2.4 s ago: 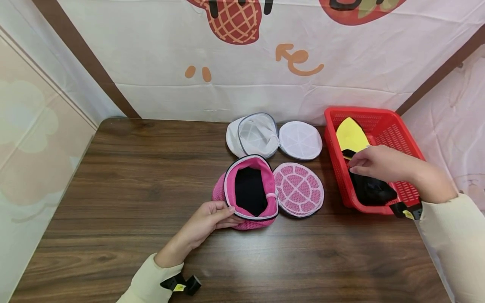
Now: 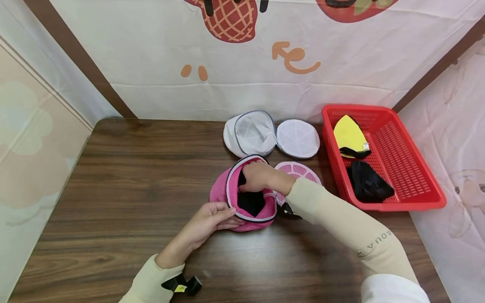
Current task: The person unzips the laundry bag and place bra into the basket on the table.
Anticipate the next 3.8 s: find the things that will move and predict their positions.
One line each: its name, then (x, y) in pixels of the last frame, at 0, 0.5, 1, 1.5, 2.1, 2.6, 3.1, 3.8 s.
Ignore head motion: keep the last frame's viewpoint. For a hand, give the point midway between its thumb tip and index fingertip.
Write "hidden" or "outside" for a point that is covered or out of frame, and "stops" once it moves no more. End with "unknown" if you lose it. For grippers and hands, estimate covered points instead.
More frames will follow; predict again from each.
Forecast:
black bra: (250, 198) (251, 202) (250, 202) (251, 201) (252, 198) (255, 196) (258, 191) (265, 184)
right hand: (233, 184) (234, 189) (233, 187) (233, 188) (230, 183) (232, 185) (239, 181) (255, 172)

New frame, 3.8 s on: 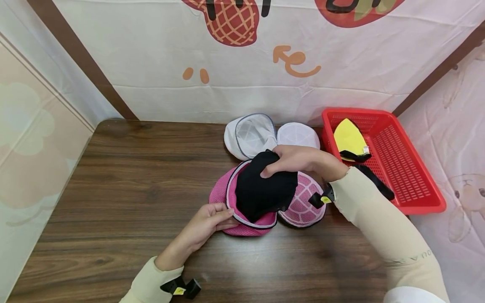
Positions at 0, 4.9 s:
black bra: (265, 186) (365, 176)
right hand: (256, 174) (352, 177)

